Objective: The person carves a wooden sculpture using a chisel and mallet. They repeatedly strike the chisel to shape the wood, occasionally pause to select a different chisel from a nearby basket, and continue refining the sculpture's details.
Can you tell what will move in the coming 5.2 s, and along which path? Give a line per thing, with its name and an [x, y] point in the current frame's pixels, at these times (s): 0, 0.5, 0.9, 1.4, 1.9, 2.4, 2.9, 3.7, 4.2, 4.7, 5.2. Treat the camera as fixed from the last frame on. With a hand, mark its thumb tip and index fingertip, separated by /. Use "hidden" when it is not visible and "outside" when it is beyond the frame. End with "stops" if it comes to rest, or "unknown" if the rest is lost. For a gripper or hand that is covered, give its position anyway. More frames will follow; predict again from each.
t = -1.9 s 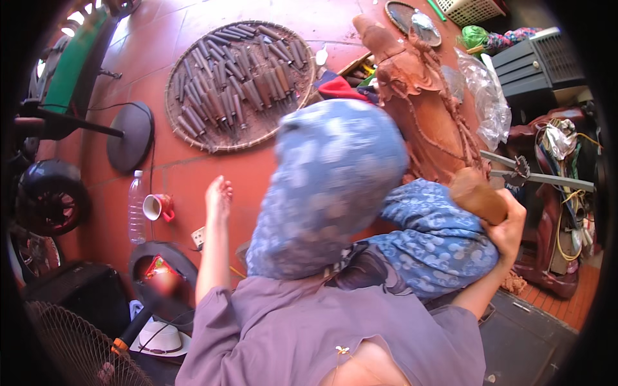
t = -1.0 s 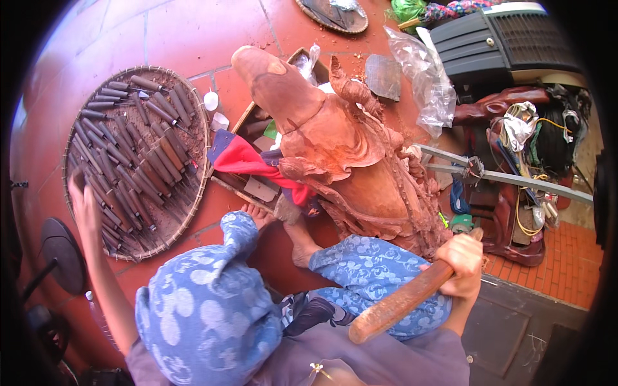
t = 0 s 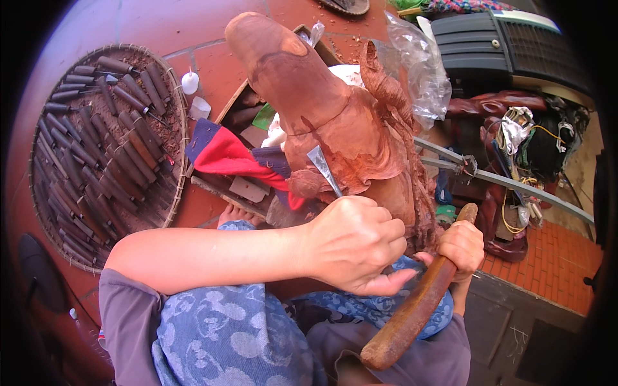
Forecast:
wooden mallet: [428, 291] [433, 282] [431, 277] [434, 282] [436, 283] [421, 276] [422, 271] [423, 276] [426, 276] [430, 284] [428, 286]
flat flared-blade chisel: [336, 190] [331, 194] [324, 191] [329, 189] [341, 204] [340, 191] [333, 192] [335, 189] [330, 180] [324, 177] [318, 173]
left hand: [402, 273]/[378, 253] [396, 278]/[373, 259] [391, 279]/[366, 259] [394, 274]/[369, 256] [394, 291]/[369, 269] [402, 265]/[375, 250] [398, 270]/[370, 254] [397, 269]/[370, 252] [396, 265]/[367, 248] [383, 281]/[358, 258] [365, 283]/[339, 256]
right hand: [414, 255]/[438, 249] [421, 235]/[445, 238] [420, 227]/[440, 233] [421, 234]/[441, 240] [423, 231]/[445, 238] [426, 228]/[445, 239] [419, 225]/[439, 233] [418, 231]/[439, 238] [420, 224]/[439, 231] [423, 232]/[446, 242] [420, 237]/[440, 244]

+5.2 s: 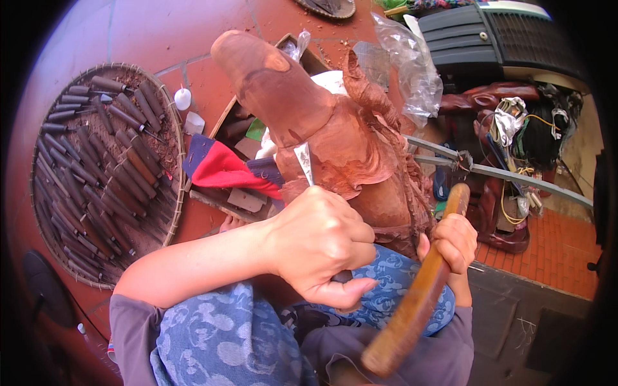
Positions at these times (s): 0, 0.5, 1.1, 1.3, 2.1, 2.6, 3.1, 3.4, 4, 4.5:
wooden mallet: [428, 284] [415, 278] [423, 271] [435, 263] [426, 258] [432, 256] [437, 255] [433, 258] [436, 260] [430, 256]
flat flared-blade chisel: [310, 179] [305, 178] [332, 212] [341, 208] [336, 194] [334, 188] [339, 202] [336, 194] [339, 197] [332, 189]
left hand: [362, 284]/[335, 259] [354, 281]/[329, 257] [391, 284]/[362, 268] [401, 267]/[373, 255] [408, 252]/[381, 244] [406, 246]/[380, 240] [412, 261]/[381, 251] [407, 253]/[379, 244] stops
right hand: [417, 235]/[437, 241] [417, 227]/[434, 239] [412, 233]/[437, 237] [423, 221]/[448, 230] [423, 217]/[442, 227] [428, 208]/[444, 218] [423, 211]/[448, 215] [414, 227]/[445, 227] [422, 215]/[445, 221] [418, 209]/[439, 216]

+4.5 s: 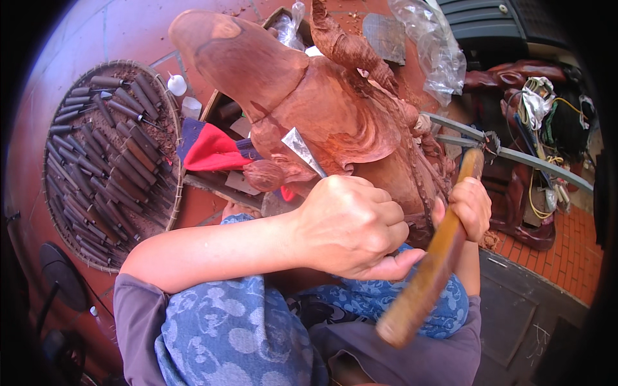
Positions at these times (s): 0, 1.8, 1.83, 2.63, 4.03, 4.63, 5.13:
wooden mallet: [442, 253] [445, 268] [443, 267] [451, 259] [437, 254] [454, 264] [464, 252]
flat flared-blade chisel: [320, 172] [326, 172] [322, 172] [315, 164] [314, 151] [312, 147] [308, 138]
left hand: [409, 254]/[374, 242] [413, 260]/[379, 243] [413, 259]/[377, 243] [407, 254]/[369, 241] [416, 245]/[385, 227] [418, 236]/[373, 227] [418, 234]/[370, 225]
right hand: [431, 196]/[455, 206] [434, 205]/[457, 214] [433, 205]/[456, 214] [433, 198]/[456, 206] [434, 194]/[457, 202] [448, 194]/[470, 206] [457, 188]/[474, 199]

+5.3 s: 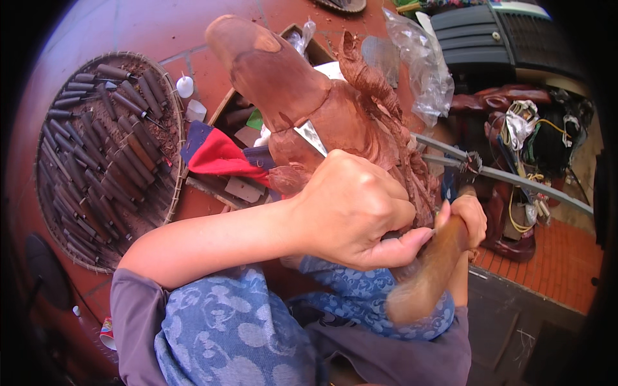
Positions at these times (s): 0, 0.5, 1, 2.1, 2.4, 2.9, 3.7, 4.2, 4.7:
wooden mallet: [438, 261] [453, 267] [437, 285] [438, 279] [438, 277] [418, 271] [455, 238] [446, 248] [435, 242]
flat flared-blade chisel: [323, 152] [305, 151] [329, 172] [319, 162] [314, 158] [306, 154] [339, 189] [330, 170] [332, 165]
left hand: [415, 232]/[375, 224] [418, 265]/[370, 246] [395, 264]/[366, 245] [390, 259]/[358, 241] [386, 257]/[355, 239] [366, 262]/[339, 240] [413, 277]/[393, 252] [406, 248]/[375, 232] [408, 245]/[376, 230]
right hand: [444, 207]/[460, 217] [441, 204]/[457, 212] [432, 222]/[454, 232] [432, 217]/[448, 229] [428, 223]/[447, 234] [431, 210]/[445, 221] [443, 183]/[464, 195] [434, 195]/[455, 205] [435, 189]/[450, 198]

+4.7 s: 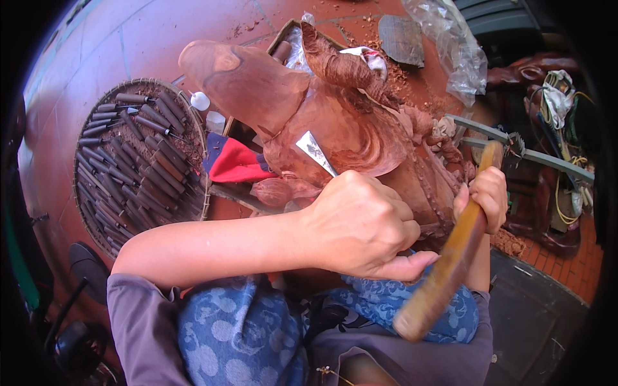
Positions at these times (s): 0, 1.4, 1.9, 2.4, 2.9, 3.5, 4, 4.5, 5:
wooden mallet: [460, 248] [471, 260] [475, 255] [473, 254] [458, 271] [449, 264] [453, 274] [514, 308] [499, 333]
flat flared-blade chisel: [331, 171] [315, 156] [311, 149] [303, 147] [324, 172] [300, 158] [276, 246] [279, 238] [296, 263]
left hand: [419, 256]/[382, 240] [419, 249]/[375, 234] [427, 241]/[378, 229] [419, 260]/[364, 239] [409, 262]/[374, 245] [401, 276]/[364, 249] [345, 312]/[340, 283] [289, 272]/[287, 245] [298, 307]/[289, 272]
right hand: [462, 185]/[478, 196] [471, 185]/[486, 198] [470, 184]/[485, 195] [466, 183]/[482, 191] [457, 200]/[477, 210] [454, 190]/[472, 198] [442, 236]/[480, 243] [514, 307]/[526, 317] [471, 367]/[456, 336]

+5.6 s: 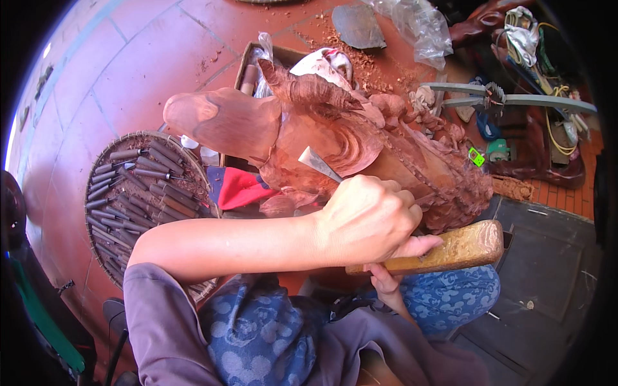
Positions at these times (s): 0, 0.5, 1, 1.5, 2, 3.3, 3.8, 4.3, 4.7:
wooden mallet: [439, 252] [426, 268] [423, 266] [426, 266] [425, 271] [425, 274] [457, 241] [427, 259] [427, 268]
flat flared-blade chisel: [336, 178] [323, 174] [321, 170] [317, 168] [312, 165] [297, 155] [312, 189] [321, 160] [326, 167]
left hand: [429, 248]/[389, 222] [418, 243]/[379, 221] [416, 233]/[378, 217] [415, 227]/[376, 214] [414, 231]/[374, 216] [412, 212]/[369, 203] [429, 263]/[380, 237] [425, 222]/[379, 206] [424, 229]/[381, 213]
right hand: [370, 270]/[397, 237] [364, 267]/[413, 224] [358, 263]/[381, 233] [362, 259]/[372, 250] [360, 259]/[376, 235] [366, 257]/[381, 251] [372, 261]/[387, 235] [369, 266]/[378, 251] [365, 258]/[378, 251]

